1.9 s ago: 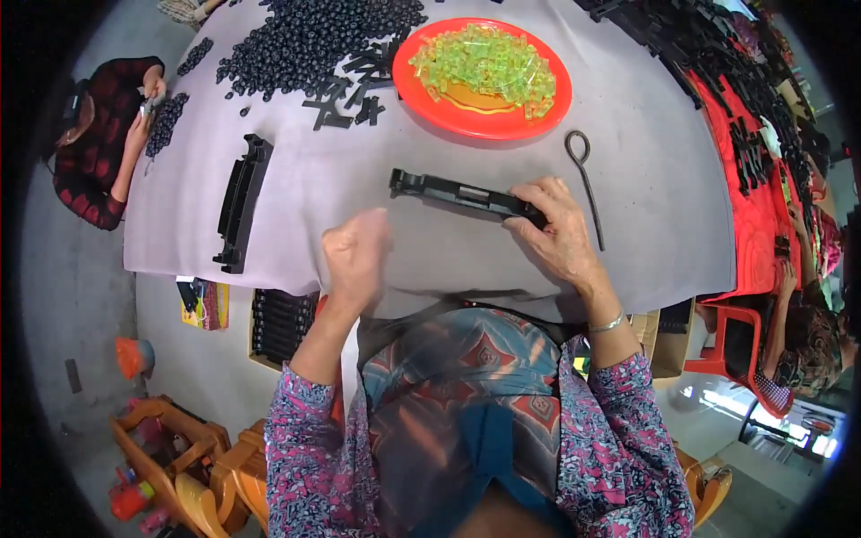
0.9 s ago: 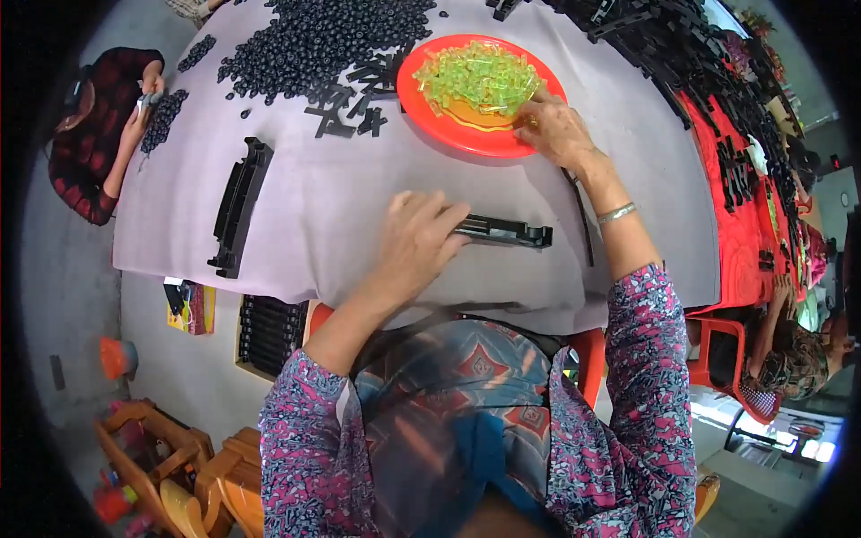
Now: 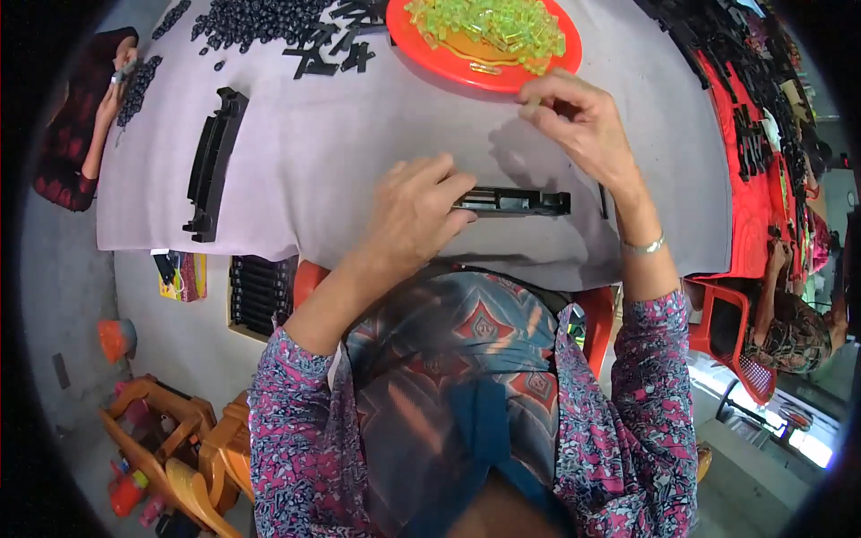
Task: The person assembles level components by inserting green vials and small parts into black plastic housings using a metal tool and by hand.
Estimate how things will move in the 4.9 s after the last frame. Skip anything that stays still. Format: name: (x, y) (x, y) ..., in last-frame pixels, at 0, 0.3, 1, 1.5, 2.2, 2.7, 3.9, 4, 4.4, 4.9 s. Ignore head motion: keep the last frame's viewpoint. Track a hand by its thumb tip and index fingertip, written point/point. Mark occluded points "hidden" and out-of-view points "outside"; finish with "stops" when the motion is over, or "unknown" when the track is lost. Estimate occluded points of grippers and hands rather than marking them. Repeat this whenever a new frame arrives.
green level vial: (531, 104) (496, 202) (478, 200) (483, 195) (480, 194) (474, 198) stops
left hand: (466, 217)/(465, 184) (465, 222)/(467, 186) (459, 220)/(468, 163) (470, 200)/(470, 179) (462, 200)/(467, 184) (458, 197)/(455, 185) (440, 227)/(443, 189) stops
right hand: (522, 113)/(518, 99) (504, 203)/(503, 187) (496, 203)/(498, 194) (496, 208)/(497, 204) (496, 195)/(502, 191) (496, 223)/(492, 203) (516, 202)/(515, 192) (549, 181)/(550, 173) (534, 194)/(538, 176) (487, 230)/(484, 197)

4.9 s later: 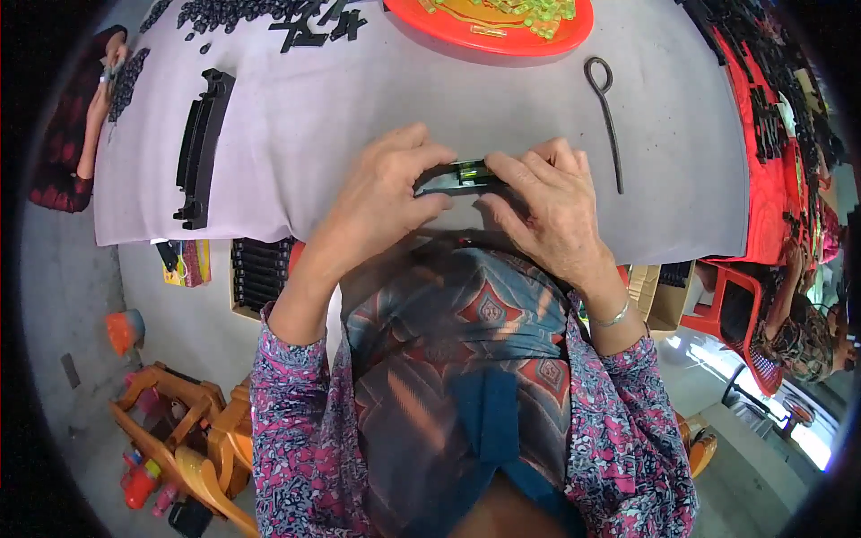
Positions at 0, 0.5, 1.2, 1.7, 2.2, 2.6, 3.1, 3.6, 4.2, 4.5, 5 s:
left hand: (441, 201)/(443, 158) (441, 201)/(445, 166) (425, 174)/(419, 144) (315, 53)/(313, 29) (318, 60)/(320, 55) (314, 60)/(316, 46) (307, 61)/(310, 52) (300, 65)/(302, 50) (526, 235)/(548, 221) (530, 271)/(543, 257) (455, 196)/(465, 141)
right hand: (494, 202)/(490, 166) (498, 199)/(499, 169) (517, 192)/(531, 155) (512, 186)/(527, 154) (514, 185)/(528, 152) (513, 184)/(529, 151) (510, 182)/(528, 151) (506, 183)/(525, 151) (526, 232)/(495, 197) (511, 248)/(478, 245) (566, 174)/(566, 170)

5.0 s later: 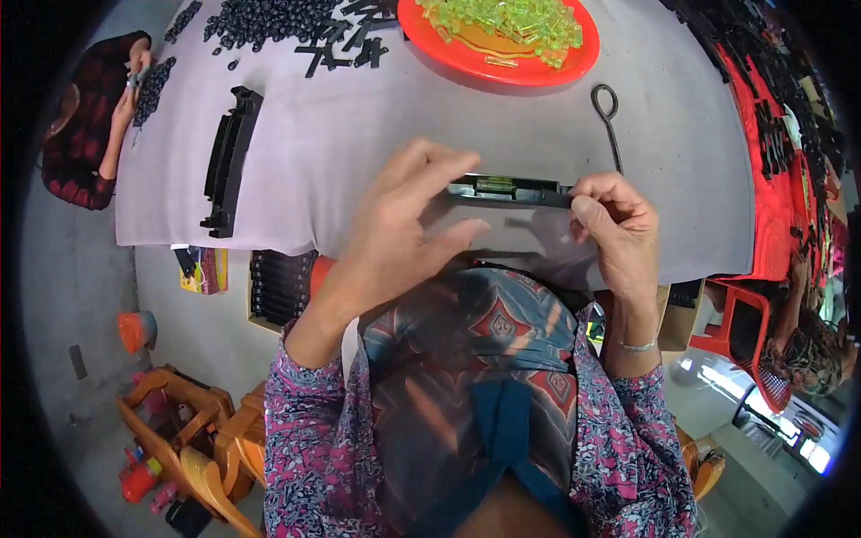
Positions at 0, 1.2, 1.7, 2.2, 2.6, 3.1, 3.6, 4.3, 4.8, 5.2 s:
black plastic level housing: (495, 191) (491, 207) stops
left hand: (470, 221)/(480, 170) (469, 227)/(466, 198) (463, 230)/(463, 193) (450, 225)/(464, 208) (451, 225)/(466, 204) stops
right hand: (573, 200)/(574, 197) (512, 197)/(520, 191) (513, 194)/(525, 188) (519, 192)/(528, 189) (513, 193)/(527, 191) (513, 197)/(526, 191) (511, 192)/(527, 190) (519, 193)/(533, 191) (514, 191)/(525, 189) (512, 200)/(523, 190)

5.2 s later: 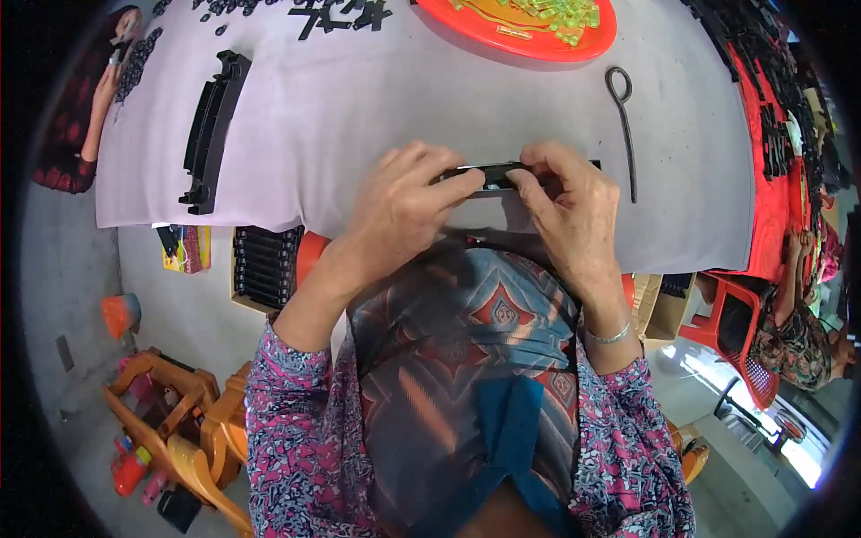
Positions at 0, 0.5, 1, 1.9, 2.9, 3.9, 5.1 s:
left hand: (448, 195)/(474, 176) (451, 195)/(471, 178) (451, 198)/(472, 179) (450, 202)/(491, 181) (458, 199)/(488, 179) (456, 202)/(480, 186) (458, 209)/(480, 190)
right hand: (519, 175)/(531, 166) (520, 171)/(530, 165) (516, 173)/(528, 172) (521, 170)/(539, 161) (502, 194)/(504, 176) (511, 199)/(509, 187) (510, 203)/(507, 190)

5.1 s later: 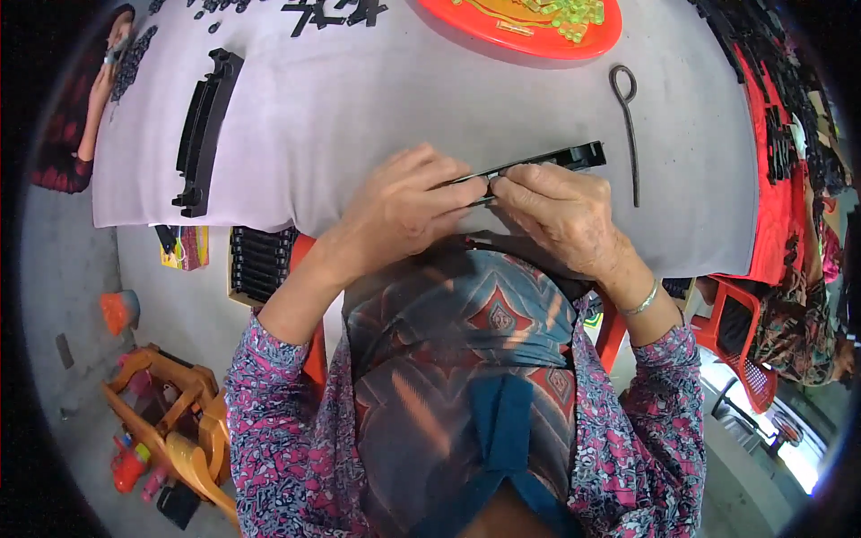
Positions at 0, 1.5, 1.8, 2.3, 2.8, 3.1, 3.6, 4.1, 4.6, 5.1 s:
black plastic level housing: (496, 176) (498, 182) (501, 180) (515, 176) stops
metal rod tool with loop handle: (631, 129) (631, 129) (631, 129) (625, 132) (666, 142) (654, 121) (630, 141) (616, 147) (617, 152) (619, 157)
left hand: (455, 210)/(478, 191) (457, 203)/(476, 190) (444, 200)/(459, 185) (495, 195)/(505, 181) (493, 195)/(507, 177) (491, 194)/(504, 177) stops
right hand: (509, 205)/(506, 191) (519, 199)/(521, 189) (625, 161)/(624, 158) (610, 109)/(630, 120) (671, 108)/(662, 115) (682, 87)/(667, 109) (685, 100)/(632, 137) (671, 104)/(621, 140) (659, 118)/(625, 143) (661, 130)/(635, 143)

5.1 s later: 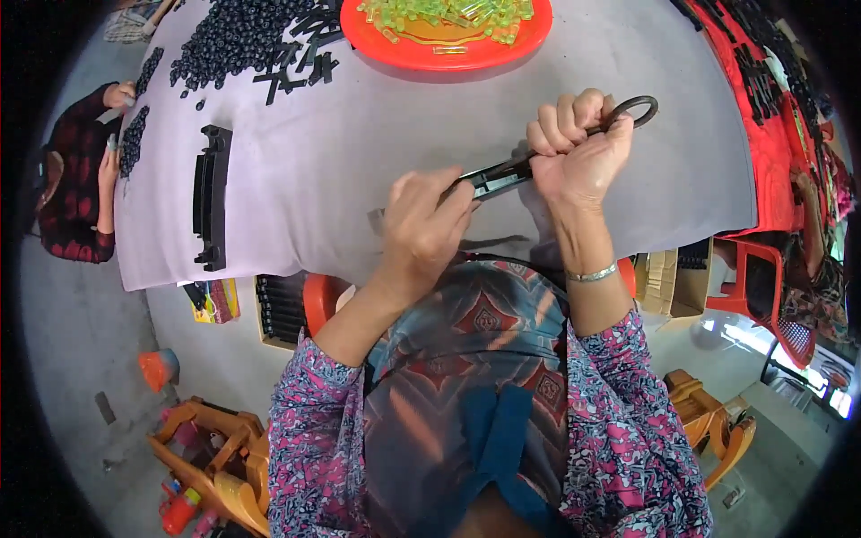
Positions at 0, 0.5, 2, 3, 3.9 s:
metal rod tool with loop handle: (572, 141) (567, 138) (546, 149) (516, 159) (559, 137)
right hand: (610, 102)/(585, 123) (601, 97)/(578, 122) (587, 94)/(548, 146) (535, 117)/(531, 161) (599, 85)/(562, 132)

